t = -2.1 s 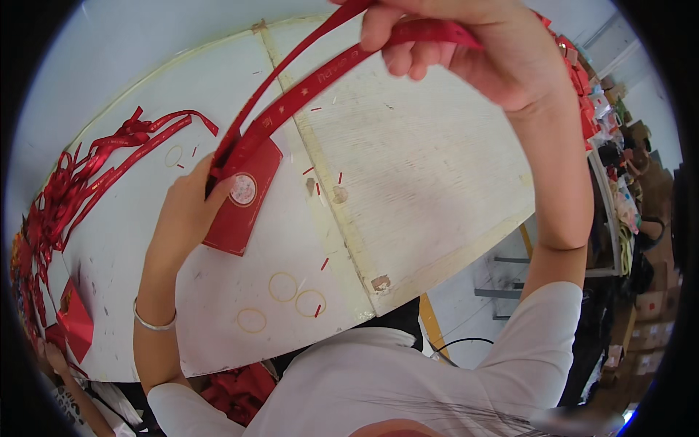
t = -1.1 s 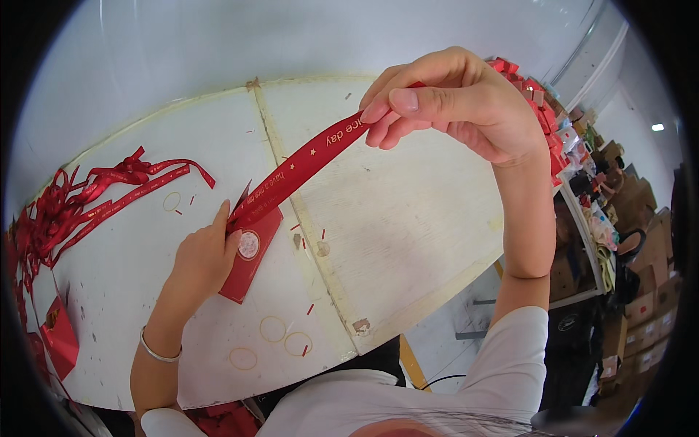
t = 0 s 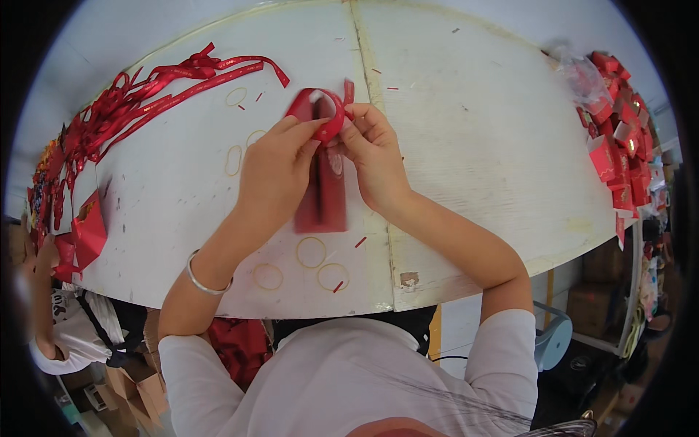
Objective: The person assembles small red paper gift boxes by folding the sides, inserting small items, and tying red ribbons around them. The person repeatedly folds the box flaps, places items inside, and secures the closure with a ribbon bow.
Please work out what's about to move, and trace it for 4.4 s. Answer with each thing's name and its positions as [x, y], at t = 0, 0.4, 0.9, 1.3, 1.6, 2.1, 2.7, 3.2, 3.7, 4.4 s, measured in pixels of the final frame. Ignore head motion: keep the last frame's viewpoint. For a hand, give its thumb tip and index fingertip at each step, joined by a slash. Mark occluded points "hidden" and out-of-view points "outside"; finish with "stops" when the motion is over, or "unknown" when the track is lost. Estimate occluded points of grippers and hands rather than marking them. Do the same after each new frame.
red paper gift box with round emblem: [321, 180] [320, 189] [320, 194] [318, 185] [318, 188] [311, 198] [309, 193] [282, 119] [287, 152] [300, 157]
red ribbon with gold lettering: [322, 111] [315, 117] [338, 107] [310, 143] [324, 166] [303, 167] [317, 174] [282, 154] [273, 141] [288, 132]
left hand: [313, 140]/[318, 130] [302, 132]/[317, 144] [328, 146]/[320, 161] [318, 145]/[317, 161] [315, 174]/[316, 166] [296, 154]/[294, 150] [319, 194]/[319, 194] [241, 160]/[246, 153] [249, 150]/[256, 140] [259, 146]/[262, 135]
right hand: [341, 120]/[337, 116] [339, 122]/[345, 120] [329, 139]/[325, 130] [350, 212]/[365, 204] [341, 142]/[332, 144] [306, 153]/[302, 148] [331, 145]/[315, 143] [316, 149]/[311, 148] [322, 130]/[314, 136] [361, 130]/[390, 155]

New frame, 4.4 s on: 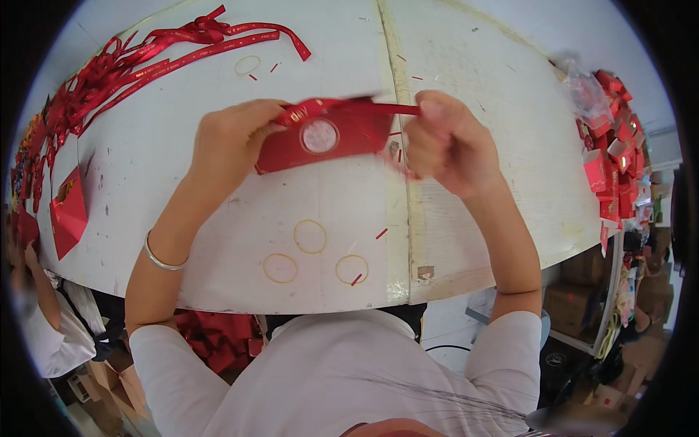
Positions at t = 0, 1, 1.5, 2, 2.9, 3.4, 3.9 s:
red ribbon with gold lettering: [322, 109] [338, 125] [332, 130] [286, 139] [289, 147] [292, 167] [298, 156]
left hand: [277, 121]/[282, 109] [288, 163]/[295, 170] [277, 203]/[285, 196] [256, 213]/[240, 206] [284, 158]/[278, 170] [272, 141]/[298, 160] [288, 165]/[297, 156]
right hand: [416, 121]/[439, 150] [353, 127]/[362, 116] [329, 109]/[359, 108] [317, 109]/[341, 96] [336, 123]/[355, 120] [323, 125]/[353, 126] [326, 126]/[350, 129]

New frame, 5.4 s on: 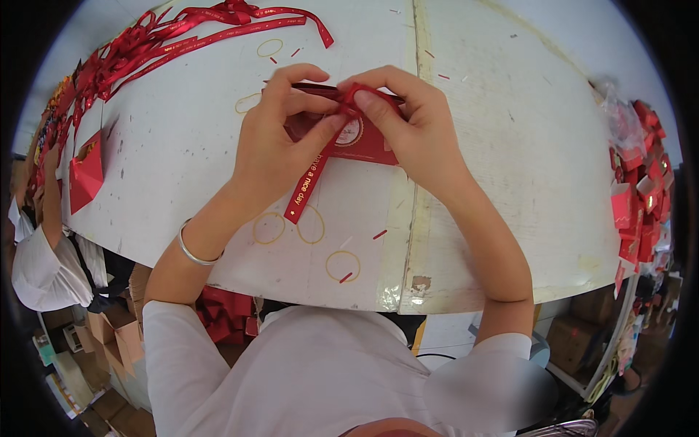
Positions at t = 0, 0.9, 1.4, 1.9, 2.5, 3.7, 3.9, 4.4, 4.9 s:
red paper gift box with round emblem: [349, 131] [343, 130] [353, 137] [321, 140] [354, 142] [346, 139] stops
red ribbon with gold lettering: [341, 115] [358, 110] [362, 125] [346, 129] [346, 142] [344, 128] [359, 132] [350, 129] [351, 131]
left hand: [334, 118]/[324, 88] [327, 124]/[333, 116] [340, 125]/[352, 102] [341, 110]/[348, 96] [337, 121]/[345, 116] [336, 125]/[341, 103] [335, 116]/[343, 108] [336, 119]/[330, 117] [343, 118]/[335, 122]
right hand: [352, 99]/[353, 94] [368, 96]/[358, 104] [414, 64]/[389, 90] [335, 179]/[343, 158] [369, 115]/[362, 111] [364, 123]/[360, 115] [364, 121]/[360, 117] [355, 138]/[362, 125] [362, 130]/[364, 116]

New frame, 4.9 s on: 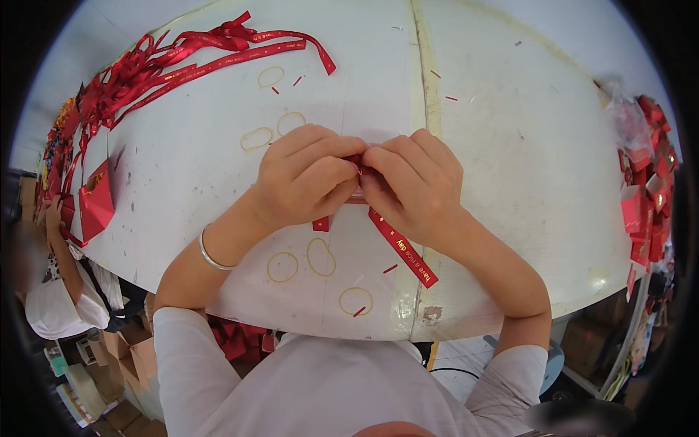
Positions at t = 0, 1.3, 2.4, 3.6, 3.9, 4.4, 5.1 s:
red paper gift box with round emblem: [356, 186] [346, 173] [359, 173] [356, 175] [354, 175] [368, 180] [367, 176]
red ribbon with gold lettering: [360, 175] [354, 167] [361, 159] [364, 162] [365, 161] [368, 170] [366, 167]
left hand: [351, 161]/[344, 168] [333, 169]/[348, 162] [327, 165]/[324, 169] [312, 186]/[333, 168] [302, 185]/[317, 163] [332, 192]/[340, 205] [316, 212]/[339, 214]
right hand: [371, 170]/[372, 159] [360, 169]/[372, 161] [385, 170]/[385, 159] [405, 173]/[413, 169] [411, 167]/[417, 161] [417, 174]/[409, 159] [430, 143]/[430, 117]

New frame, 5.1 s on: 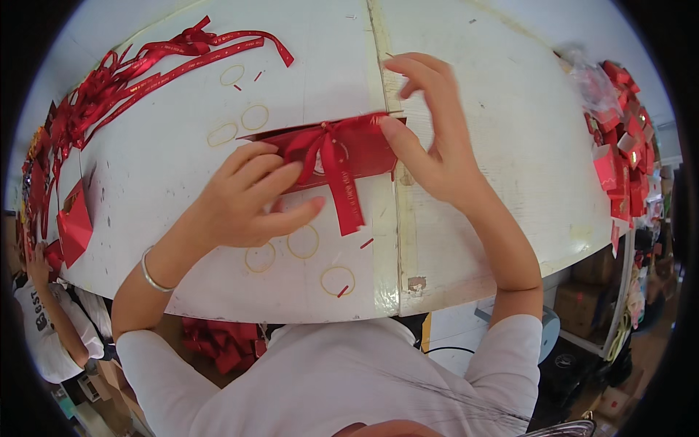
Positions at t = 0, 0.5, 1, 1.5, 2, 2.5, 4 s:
red paper gift box with round emblem: [331, 151] [327, 157] [329, 158] [342, 153] [341, 162] [178, 247] hidden
red ribbon with gold lettering: [329, 140] [332, 139] [329, 144] [338, 141] [335, 142] [153, 212] hidden
red paper gift box: [74, 223] [74, 223] [74, 223] [74, 223] [74, 223] [74, 223] [90, 207]
left hand: [286, 193]/[308, 191] [287, 143]/[304, 131] [330, 144]/[328, 117] [327, 147]/[321, 122] [330, 141]/[330, 130] [153, 250]/[137, 212] [93, 196]/[80, 195]
right hand: [388, 110]/[385, 84] [352, 198]/[342, 187] [359, 147]/[358, 128] [368, 141]/[368, 94] [368, 116]/[358, 112] [390, 107]/[373, 73] [243, 153]/[224, 145]

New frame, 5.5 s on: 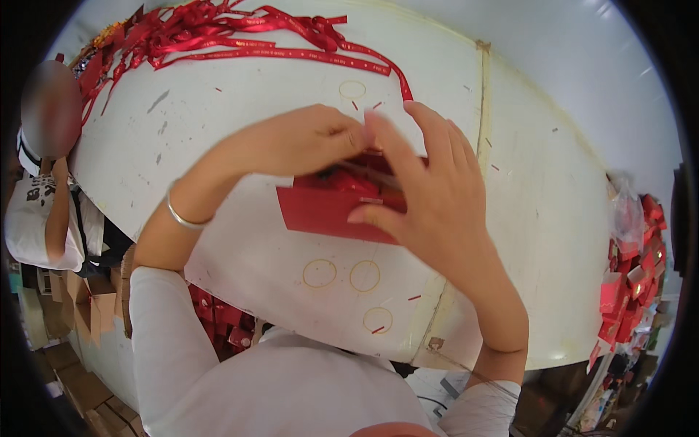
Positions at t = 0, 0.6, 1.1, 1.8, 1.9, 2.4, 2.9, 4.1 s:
red paper gift box: [344, 199] [357, 216] [377, 210] [340, 128] [371, 139] [461, 213] [464, 215] [432, 215]
red ribbon with gold lettering: [366, 51] [366, 51] [374, 61] [571, 226] [589, 283] [517, 266] [515, 251] [513, 242]
left hand: [369, 168]/[365, 163] [343, 216]/[335, 199] [351, 212]/[340, 199] [312, 120]/[304, 116] [342, 129]/[322, 126] [414, 205]/[401, 178] [408, 219]/[405, 195] [387, 146]/[379, 144]
right hand: [365, 196]/[379, 140] [372, 196]/[381, 193] [424, 86]/[412, 91] unknown

